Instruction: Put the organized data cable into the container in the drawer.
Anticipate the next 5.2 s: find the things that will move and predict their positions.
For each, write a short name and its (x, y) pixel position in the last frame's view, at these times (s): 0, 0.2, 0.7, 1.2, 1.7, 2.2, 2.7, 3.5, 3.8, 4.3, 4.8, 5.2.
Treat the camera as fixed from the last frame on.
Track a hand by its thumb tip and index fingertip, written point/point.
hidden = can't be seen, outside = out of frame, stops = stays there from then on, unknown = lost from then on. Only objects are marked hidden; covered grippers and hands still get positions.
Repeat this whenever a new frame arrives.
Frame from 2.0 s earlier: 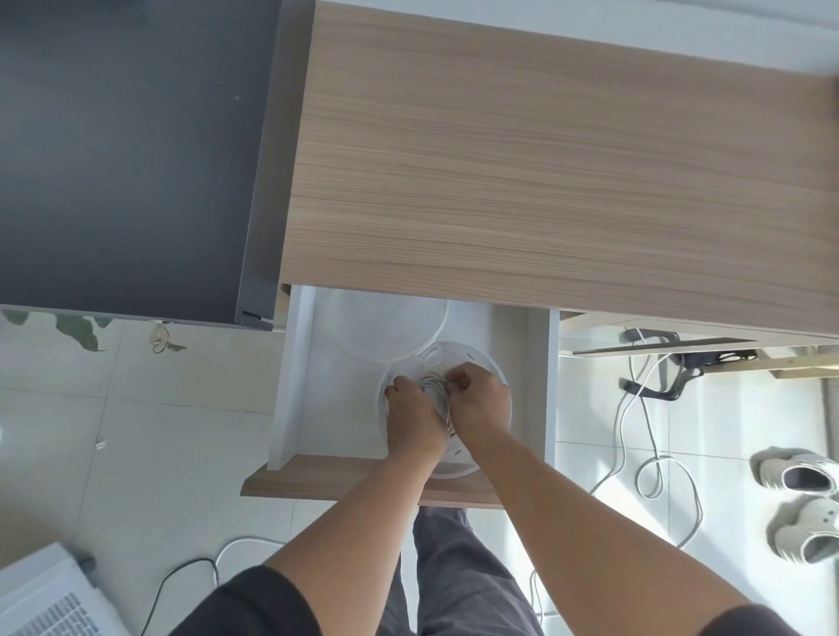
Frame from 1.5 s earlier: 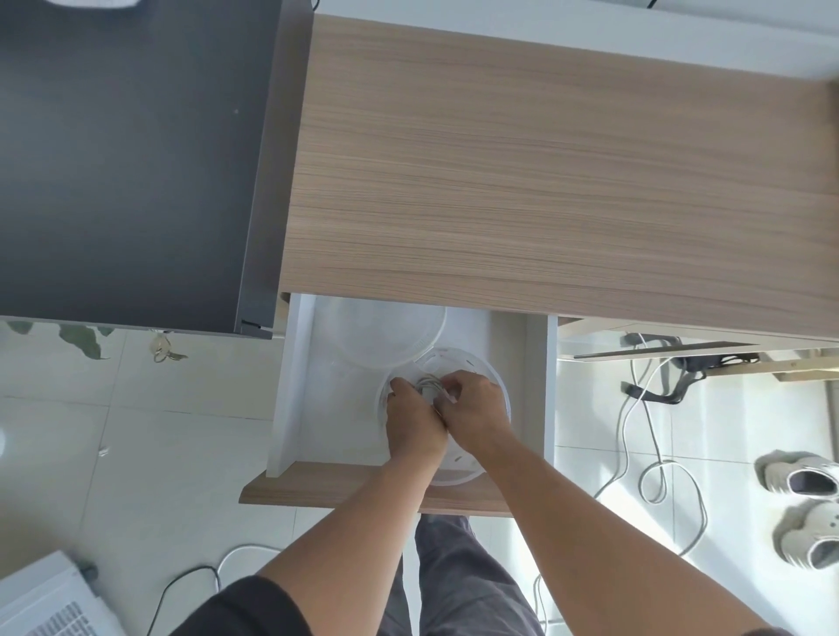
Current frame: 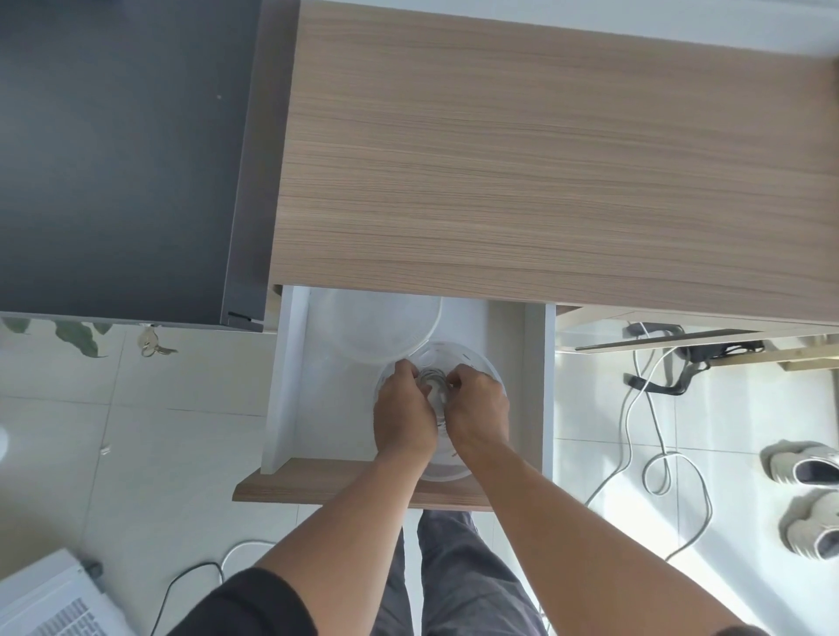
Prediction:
coiled white data cable: (435, 393) (437, 393) (439, 400) (435, 397) (439, 395) (439, 396) (436, 389) (444, 398) (451, 407) (478, 408) (461, 381) (458, 394)
left hand: (417, 383)/(420, 380) (420, 378)/(420, 380) (422, 385)/(418, 379) (419, 386)/(418, 379) (417, 393)/(416, 382) (417, 388)/(419, 375) (424, 388)/(419, 377) (427, 386)/(427, 381) (434, 382)/(436, 384) (447, 348)/(447, 356) (438, 347)/(446, 342) (433, 353)/(438, 349)
right hand: (463, 395)/(449, 393) (466, 397)/(450, 395) (473, 390)/(461, 394) (459, 392)/(452, 392) (474, 406)/(463, 406) (473, 398)/(459, 399) (446, 391)/(451, 383) (450, 389)/(452, 397) (463, 397)/(458, 402) (459, 349)/(450, 341) (496, 330)/(481, 325) (472, 369)/(454, 370)

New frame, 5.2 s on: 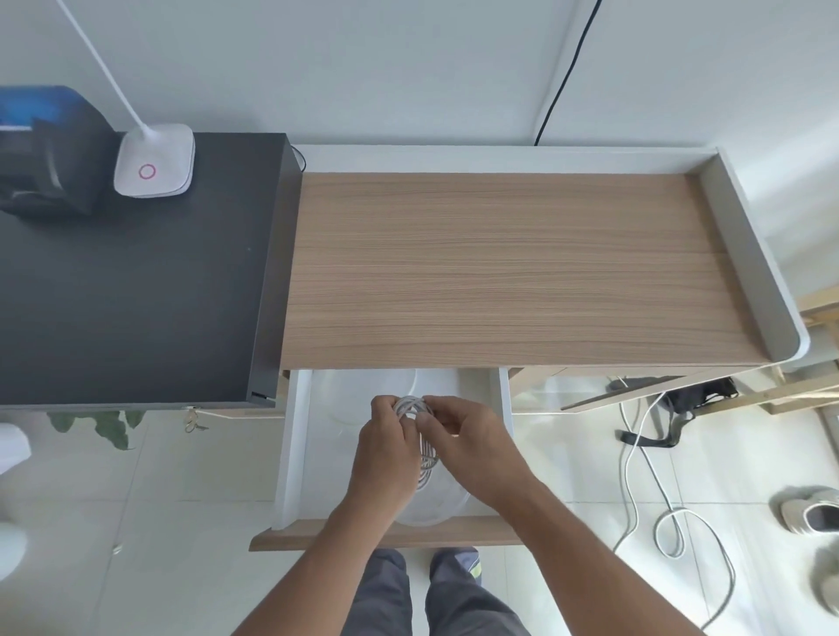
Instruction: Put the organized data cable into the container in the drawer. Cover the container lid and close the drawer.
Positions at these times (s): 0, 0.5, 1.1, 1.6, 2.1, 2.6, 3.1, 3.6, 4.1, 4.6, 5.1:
coiled white data cable: (419, 439) (429, 452) (442, 454) (451, 459) (447, 440) (452, 425) (429, 465) (411, 440) (394, 429) stops
left hand: (401, 410)/(405, 407) (414, 417)/(421, 408) (414, 409)/(427, 422) (417, 415)/(433, 431) (412, 406)/(430, 422) (425, 404)/(436, 416) (408, 446)/(419, 456) (410, 458)/(408, 452) (389, 450)/(392, 443) (326, 422)/(332, 438) (343, 402)/(346, 412)
right hand: (426, 418)/(414, 420) (432, 416)/(414, 419) (450, 435)/(428, 427) (450, 427)/(431, 399) (460, 431)/(450, 429) (453, 419)/(446, 405) (434, 450)/(432, 460) (442, 447)/(438, 449) (448, 438)/(449, 448) (430, 379)/(429, 397) (414, 383)/(414, 382)

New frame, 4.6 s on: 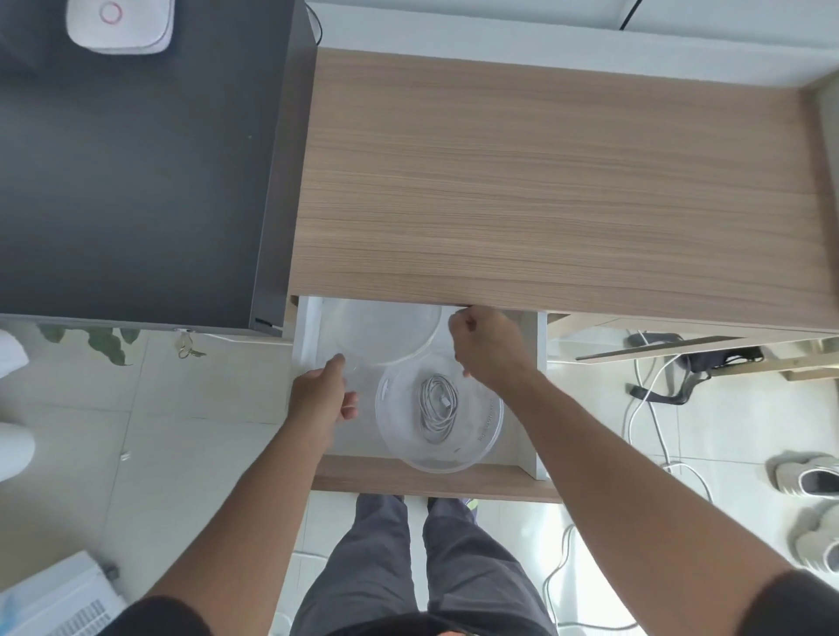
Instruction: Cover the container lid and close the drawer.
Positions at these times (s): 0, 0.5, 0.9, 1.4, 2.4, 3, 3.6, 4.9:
round clear plastic container: (439, 410) (439, 410) (439, 410) (427, 370) (421, 373) (419, 375) (428, 383) (430, 388)
round translucent lid: (381, 325) (386, 325) (440, 382) (432, 359) (427, 367) (424, 370) (434, 377) (435, 384)
left hand: (338, 357)/(344, 374) (358, 337)/(361, 348) (395, 400)/(383, 395) (395, 377)/(376, 372) (386, 343)/(355, 325) (353, 330)/(350, 343) (363, 354)/(355, 350) (362, 361)/(354, 363)
right hand: (462, 319)/(458, 340) (441, 322)/(441, 321) (486, 409)/(493, 412) (479, 382)/(489, 386) (479, 385)/(485, 391) (483, 380)/(486, 383) (493, 374)/(509, 356) (486, 375)/(499, 352)

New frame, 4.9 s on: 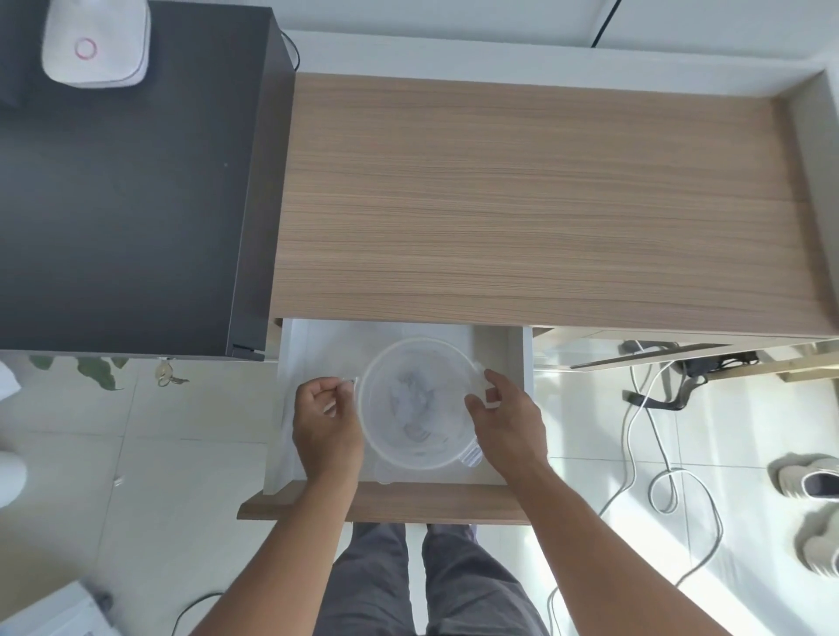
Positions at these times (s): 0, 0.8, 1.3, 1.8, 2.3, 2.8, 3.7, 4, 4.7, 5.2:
round translucent lid: (421, 403) (414, 399) (415, 400) (425, 400) (425, 402) (414, 401) (403, 396) (400, 404) (411, 417) (406, 412)
left hand: (346, 382)/(338, 385) (374, 394)/(350, 383) (373, 392)/(357, 384) (379, 391)/(356, 378) (372, 389)/(353, 372) (369, 386)/(352, 371) (371, 390)/(351, 382) (370, 390)/(354, 382) (382, 457)/(380, 404) (378, 470)/(388, 409)
right hand: (472, 392)/(486, 367) (469, 388)/(479, 362) (463, 388)/(475, 366) (469, 388)/(480, 375) (484, 379)/(489, 389) (484, 378)/(485, 389) (473, 388)/(468, 385) (470, 388)/(467, 384) (454, 465)/(442, 416) (455, 444)/(446, 414)

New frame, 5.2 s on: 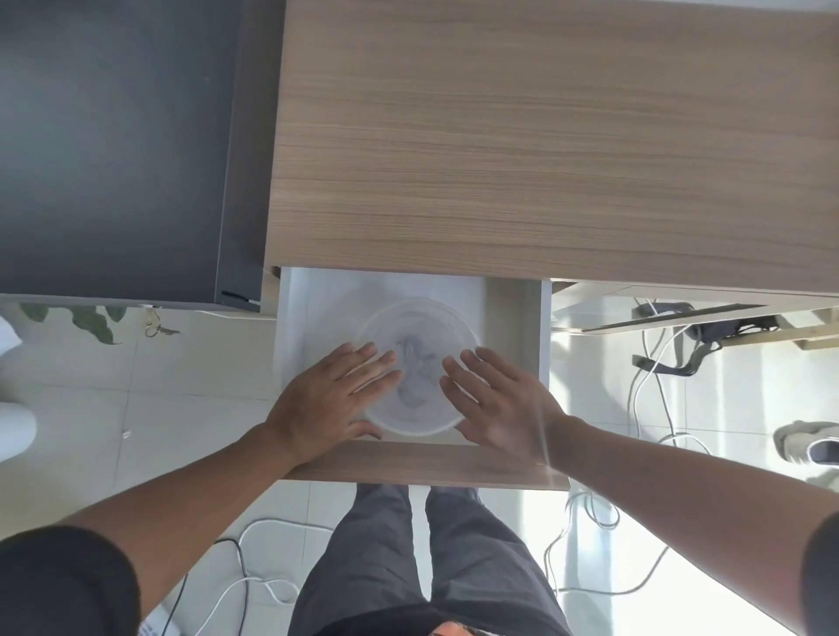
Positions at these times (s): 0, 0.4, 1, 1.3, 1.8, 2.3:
round translucent lid: (417, 366) (415, 370) (425, 370) (425, 344) (425, 344) hidden
white drawer with wooden front: (412, 375) (412, 375) (412, 375) (412, 375) (414, 348) (418, 292)
left hand: (383, 429)/(394, 367) (409, 431)/(404, 350) (423, 353)/(424, 285) (321, 408)/(296, 374) (269, 415)/(256, 411) (320, 318)/(326, 318)
right hand: (464, 404)/(455, 373) (464, 409)/(453, 377) (460, 402)/(454, 377) (519, 430)/(544, 383) (564, 422)/(550, 433) (560, 309)/(535, 312)

